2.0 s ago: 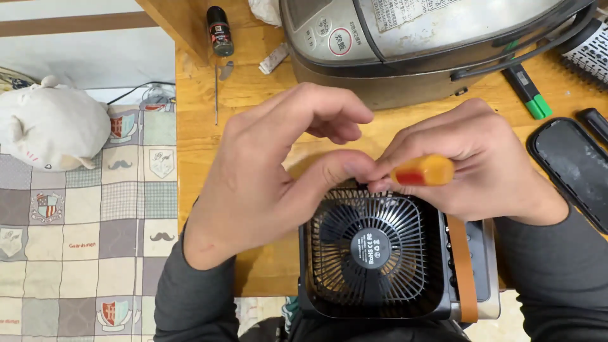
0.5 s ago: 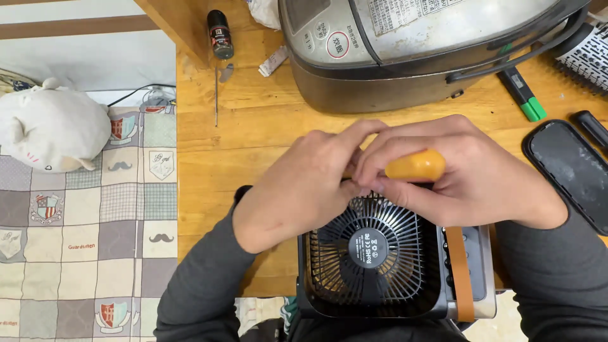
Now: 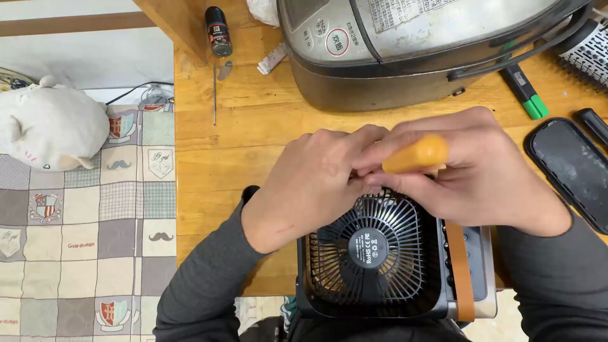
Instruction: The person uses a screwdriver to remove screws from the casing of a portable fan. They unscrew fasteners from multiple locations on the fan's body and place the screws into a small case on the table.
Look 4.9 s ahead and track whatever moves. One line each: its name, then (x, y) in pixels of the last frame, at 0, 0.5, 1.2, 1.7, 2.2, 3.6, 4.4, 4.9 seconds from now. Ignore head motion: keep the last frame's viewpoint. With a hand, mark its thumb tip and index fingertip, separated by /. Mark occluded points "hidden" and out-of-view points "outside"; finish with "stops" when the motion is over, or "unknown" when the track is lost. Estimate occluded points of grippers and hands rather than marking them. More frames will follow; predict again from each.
yellow and red screwdriver: (399, 161) (412, 160) (501, 128) (410, 109) (350, 136) (316, 160) (313, 170) (319, 158)
left hand: (370, 179)/(390, 141) (366, 176)/(376, 151) (337, 182)/(374, 146) (314, 212)/(319, 174) (313, 214)/(312, 181) (308, 178)/(302, 178) (316, 181)/(303, 180) (302, 183)/(300, 178)
right hand: (371, 182)/(367, 170) (366, 180)/(363, 169) (408, 165)/(408, 144) (344, 149)/(348, 151) (307, 165)/(298, 160) (297, 181)/(297, 168) (330, 179)/(330, 138) (279, 195)/(295, 170)

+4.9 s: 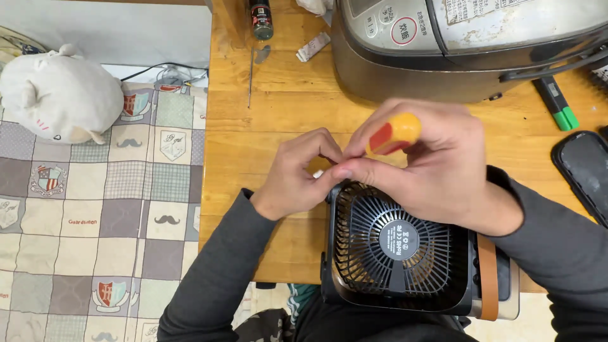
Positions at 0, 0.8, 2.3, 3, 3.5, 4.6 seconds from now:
yellow and red screwdriver: (382, 142) (375, 147) (386, 132) (389, 114) (530, 62) (534, 311)
left hand: (347, 169)/(338, 166) (356, 168)/(343, 165) (357, 165)/(339, 163) (361, 170)/(358, 146) (361, 185)/(353, 158) (435, 259)/(426, 251)
right hand: (335, 176)/(354, 152) (343, 173)/(349, 157) (336, 171)/(348, 152) (358, 147)/(338, 131) (428, 120)/(420, 103) (441, 254)/(531, 280)

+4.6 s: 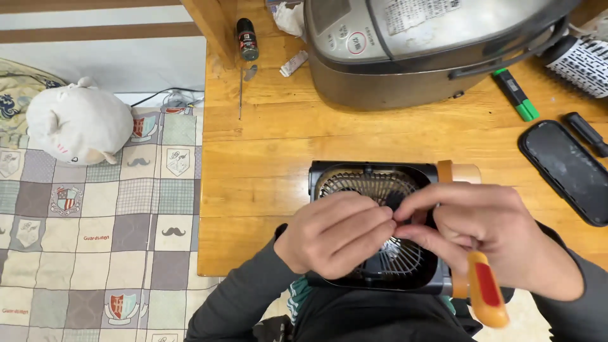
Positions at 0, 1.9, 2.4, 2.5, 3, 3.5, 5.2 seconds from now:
black portable fan with brown strap: (391, 228) (398, 185) (399, 167) (397, 166) (403, 170) (402, 165) (408, 173)
yellow and red screwdriver: (481, 271) hidden hidden hidden outside (591, 278) hidden
left hand: (392, 230)/(387, 226) (408, 241)/(379, 245) (397, 222)/(365, 222) (394, 218)/(372, 223) (429, 223)/(439, 227) (430, 226)/(443, 227) (453, 237)/(445, 231)

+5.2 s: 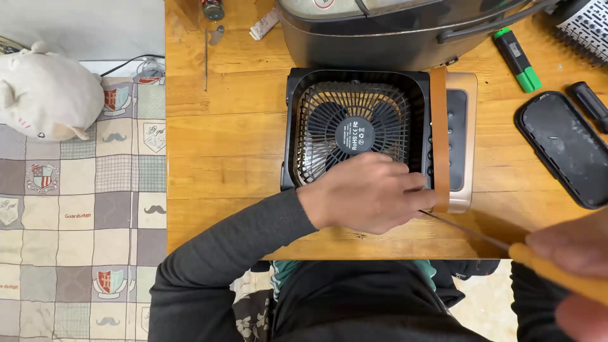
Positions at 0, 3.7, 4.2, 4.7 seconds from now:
left hand: (424, 207)/(418, 202) (474, 238)/(457, 225) (477, 245)/(449, 219) (478, 245)/(447, 222)

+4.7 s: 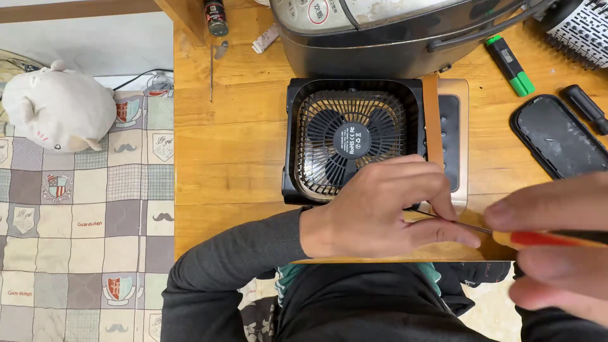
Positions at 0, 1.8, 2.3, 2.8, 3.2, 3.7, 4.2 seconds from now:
black portable fan with brown strap: (374, 142) (374, 142) (374, 142) (374, 142) (374, 142) (385, 141) (393, 137)
yellow and red screwdriver: (515, 237) hidden hidden (546, 105) (565, 78) (558, 148) (551, 228)
small silver screw: hidden hidden (447, 185) (511, 132) (526, 128) (545, 122) (545, 122)
left hand: (473, 244)/(444, 223) (425, 195)/(431, 194) (444, 186)/(433, 180) (441, 200)/(439, 190) (362, 192)/(378, 204) (357, 195)/(371, 201) (353, 197)/(371, 204)

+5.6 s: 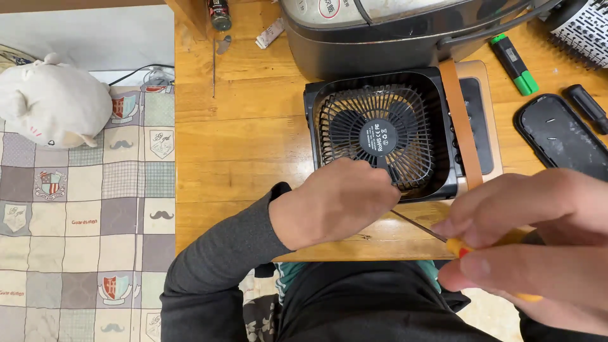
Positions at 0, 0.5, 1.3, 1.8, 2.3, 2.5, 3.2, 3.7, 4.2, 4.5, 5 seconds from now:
yellow and red screwdriver: (460, 248) (462, 254) (467, 264) (501, 265) (468, 255) (463, 254) (484, 266) (467, 248) (497, 266) (466, 258) (486, 268)
left hand: (353, 196)/(351, 215) (356, 199)/(356, 217) (358, 198)/(361, 213) (405, 226)/(406, 214) (431, 237)/(427, 227) (439, 247)/(432, 231) (441, 228)/(414, 226) (446, 249)/(412, 224) (442, 238)/(411, 222) (437, 246)/(398, 223) (441, 244)/(400, 218)

